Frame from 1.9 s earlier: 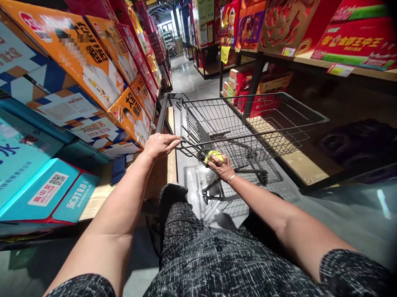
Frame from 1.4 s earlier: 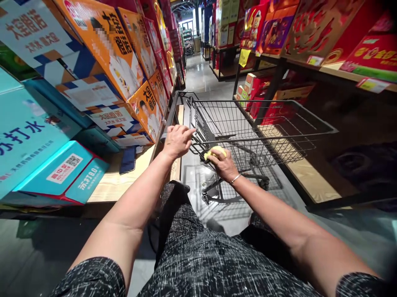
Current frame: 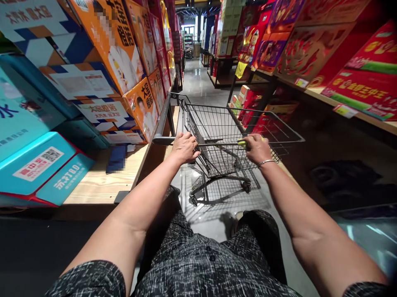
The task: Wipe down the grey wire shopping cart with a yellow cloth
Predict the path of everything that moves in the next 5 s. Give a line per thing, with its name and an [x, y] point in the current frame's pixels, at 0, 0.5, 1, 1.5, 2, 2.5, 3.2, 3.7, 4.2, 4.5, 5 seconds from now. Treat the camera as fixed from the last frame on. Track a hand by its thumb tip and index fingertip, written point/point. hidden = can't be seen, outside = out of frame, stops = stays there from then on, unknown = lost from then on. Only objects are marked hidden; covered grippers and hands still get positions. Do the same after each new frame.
grey wire shopping cart: [226, 142] [227, 140] [225, 135] [219, 133] [219, 134] [215, 132] [214, 132] [215, 132] [219, 134] [217, 132] [221, 130]
yellow cloth: [246, 144] [223, 142] [233, 140] [241, 138] [232, 168] [227, 138] [264, 145] [244, 150] [237, 174] [262, 150] [249, 166]
left hand: [200, 152]/[194, 149] [210, 152]/[212, 143] [213, 153]/[212, 146] [206, 148]/[206, 143] [202, 142]/[200, 140] [210, 144]/[212, 136] [210, 146]/[215, 139] [210, 146]/[215, 142] [210, 146]/[214, 142] [218, 146]/[221, 141] [233, 153]/[237, 144]
right hand: [247, 148]/[242, 141] [226, 153]/[220, 144] unknown

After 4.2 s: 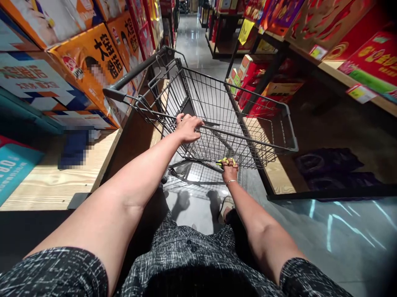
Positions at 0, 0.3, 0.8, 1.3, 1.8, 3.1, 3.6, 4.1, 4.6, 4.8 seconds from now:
yellow cloth: [226, 163] [257, 140] [240, 156] [275, 147] [257, 173] [273, 169] [236, 170] [262, 166] [218, 174] [211, 179]
left hand: [197, 135]/[202, 129] [206, 135]/[210, 128] [223, 144]/[229, 132] [219, 139]/[225, 133] [219, 143]/[225, 136] [215, 140]/[215, 140] [222, 155]/[222, 155] [211, 153]/[210, 154] [207, 152]/[206, 153] [204, 152]/[204, 153]
right hand: [225, 170]/[220, 163] [249, 153]/[245, 143] [237, 167]/[234, 159] [266, 156]/[267, 147] [253, 176]/[257, 173] [283, 182]/[275, 165] [241, 183]/[235, 166] [270, 178]/[263, 168] [223, 185]/[213, 171] [210, 187]/[201, 182]

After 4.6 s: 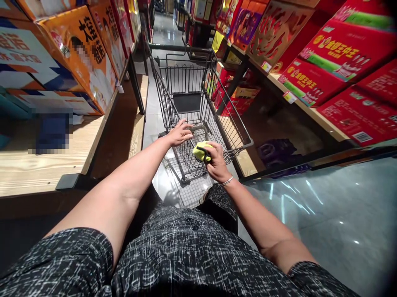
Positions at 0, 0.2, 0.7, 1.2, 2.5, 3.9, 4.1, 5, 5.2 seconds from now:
yellow cloth: [202, 151] [197, 157] [191, 169] [193, 174] [192, 152] [185, 154] [186, 169] stops
left hand: [192, 136]/[191, 138] [190, 136]/[189, 138] [190, 135]/[188, 138] [186, 133]/[188, 135] [181, 140]/[180, 146] [172, 135]/[177, 124] [173, 134]/[178, 128] [182, 143]/[177, 145] [181, 142]/[175, 144]
right hand: [206, 160]/[198, 148] [196, 164]/[188, 160] [192, 178]/[184, 176] [195, 181]/[190, 181] [192, 158]/[185, 155] [185, 164]/[178, 163] [186, 177]/[181, 178] [189, 176]/[184, 176] [190, 176]/[185, 176]

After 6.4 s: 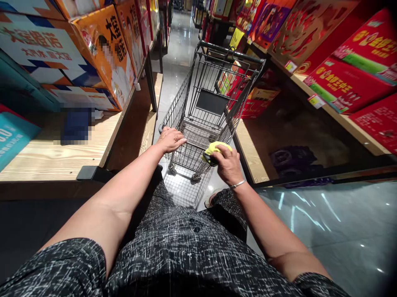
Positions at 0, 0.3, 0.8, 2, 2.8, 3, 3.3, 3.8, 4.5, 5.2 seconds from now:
grey wire shopping cart: [208, 114] [206, 113] [206, 114] [207, 109] [209, 107] [210, 107] [211, 106] [212, 107] [212, 102] [210, 106]
yellow cloth: [216, 151] [225, 150] [211, 145] [192, 157] [200, 135] [221, 114] [216, 119] [208, 120] [209, 116] [210, 112]
left hand: [186, 140]/[183, 144] [184, 134]/[187, 138] [188, 135]/[185, 145] [189, 138]/[186, 146] [187, 140]/[180, 146] [188, 140]/[181, 146] [185, 139]/[179, 144] [186, 133]/[188, 129] [183, 125]/[185, 132] [184, 133]/[185, 130]
right hand: [219, 157]/[211, 154] [230, 158]/[222, 151] [214, 151]/[203, 148] [190, 165]/[186, 160] [201, 139]/[193, 135] [219, 123]/[213, 116] [210, 128]/[205, 122] [204, 129]/[202, 117] unknown

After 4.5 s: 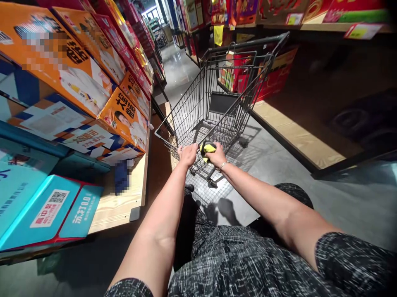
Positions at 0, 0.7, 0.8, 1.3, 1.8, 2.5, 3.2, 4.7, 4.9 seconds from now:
grey wire shopping cart: [214, 111] [215, 115] [216, 114] [237, 114] [256, 117] [260, 119] [256, 115] [255, 114] [258, 113]
yellow cloth: [218, 124] [218, 119] [217, 121] [225, 128] [224, 137] [236, 144] [230, 159] [304, 109] [270, 139]
left hand: [196, 144]/[201, 149] [201, 150]/[201, 147] [200, 151]/[200, 147] [199, 147]/[202, 148] [200, 147]/[202, 149] [200, 147]/[202, 149] [215, 137]/[214, 145] stops

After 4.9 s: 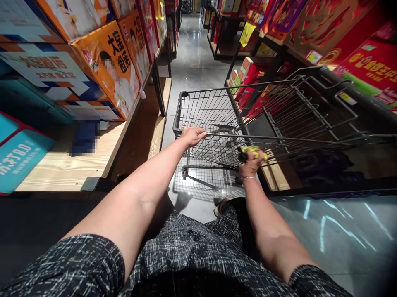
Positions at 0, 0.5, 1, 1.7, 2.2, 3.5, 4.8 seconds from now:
grey wire shopping cart: [254, 125] [250, 127] [248, 127] [236, 130] [220, 129] [211, 129] [216, 127]
yellow cloth: [251, 153] [226, 131] [244, 131] [273, 132] [253, 133] [245, 138] [238, 149]
left hand: [206, 133]/[205, 138] [204, 137]/[207, 134] [206, 138]/[208, 134] [195, 131]/[194, 135] [180, 124]/[174, 127] [199, 133]/[205, 130] [200, 125]/[204, 128]
right hand: [246, 161]/[244, 153] [225, 142]/[219, 134] unknown

